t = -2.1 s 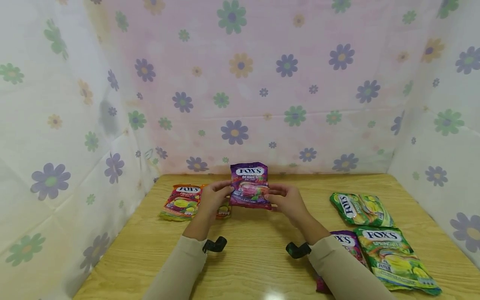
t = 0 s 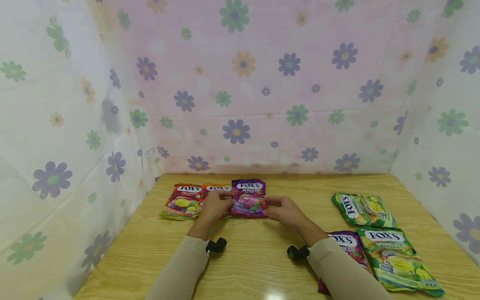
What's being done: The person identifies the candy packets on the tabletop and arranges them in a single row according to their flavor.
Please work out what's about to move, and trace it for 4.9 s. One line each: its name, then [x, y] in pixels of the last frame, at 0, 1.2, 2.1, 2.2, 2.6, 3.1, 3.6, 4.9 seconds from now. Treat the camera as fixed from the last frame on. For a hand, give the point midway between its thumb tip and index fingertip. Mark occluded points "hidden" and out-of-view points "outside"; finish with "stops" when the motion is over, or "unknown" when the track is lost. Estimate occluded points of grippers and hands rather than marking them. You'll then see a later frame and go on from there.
purple Fox's Berries candy packet: [348, 249] [348, 249] [348, 249] [348, 249] [348, 249] [338, 266] [335, 264] [326, 256]
left hand: [229, 197] [243, 200] [281, 230] [286, 234] [300, 245] [309, 251] [306, 250] [301, 245]
right hand: [259, 204] [262, 201] [320, 218] [327, 221] [347, 237] [347, 245] [342, 245] [336, 246]

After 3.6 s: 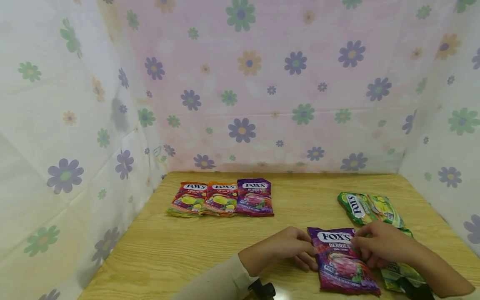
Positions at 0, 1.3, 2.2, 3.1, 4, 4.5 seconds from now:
purple Fox's Berries candy packet: [341, 260] [332, 252] [328, 235] [317, 205] [300, 191] [293, 194]
left hand: [312, 249] [306, 244] [302, 226] [290, 195] [277, 182] [272, 186]
right hand: [348, 244] [342, 246] [337, 224] [324, 196] [309, 184] [302, 188]

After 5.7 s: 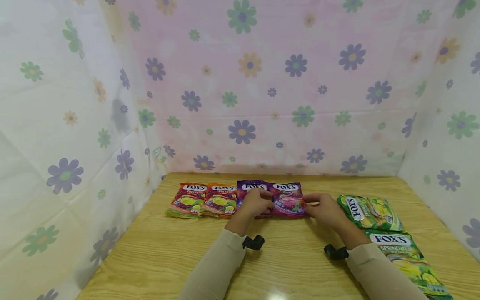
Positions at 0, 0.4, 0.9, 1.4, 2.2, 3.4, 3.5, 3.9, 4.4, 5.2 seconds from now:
left hand: [270, 200] [270, 203] [270, 203] [270, 203] [277, 201] [342, 220] [343, 220] [349, 222] stops
right hand: [299, 203] [299, 205] [299, 206] [299, 207] [307, 200] [367, 191] [370, 192] [379, 197] [378, 199] [381, 194]

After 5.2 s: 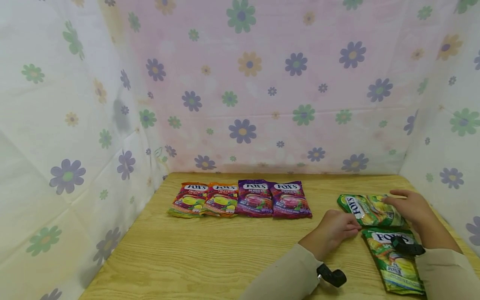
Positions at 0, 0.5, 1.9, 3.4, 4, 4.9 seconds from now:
green Fox's Spring Tea candy packet: [371, 210] [370, 207] [353, 190] [329, 186] [327, 192] [326, 196]
left hand: [353, 221] [352, 221] [316, 192] [305, 186] stops
right hand: [383, 193] [385, 189] [368, 186] [339, 187] [340, 195] [338, 200]

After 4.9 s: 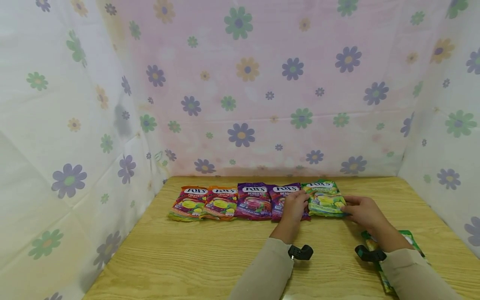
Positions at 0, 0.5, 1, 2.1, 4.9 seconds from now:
green Fox's Spring Tea candy packet: [382, 267] [382, 267] [382, 267] [382, 267] [397, 245]
left hand: [302, 192] [303, 192] [303, 193] [326, 200] [377, 247]
right hand: [337, 202] [337, 203] [337, 204] [346, 198] [400, 229]

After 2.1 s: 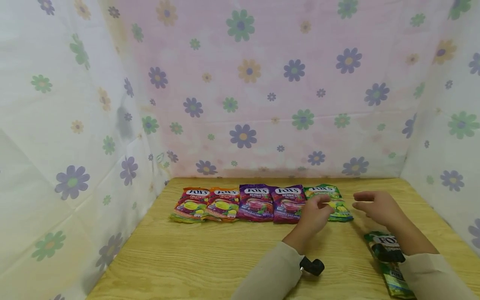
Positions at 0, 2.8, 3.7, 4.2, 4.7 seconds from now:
green Fox's Spring Tea candy packet: [390, 267] [400, 246] [384, 210] [370, 199] [363, 196]
left hand: [328, 201] [380, 249] [361, 213] [351, 206] [345, 201]
right hand: [348, 199] [404, 230] [392, 199] [383, 190] [375, 192]

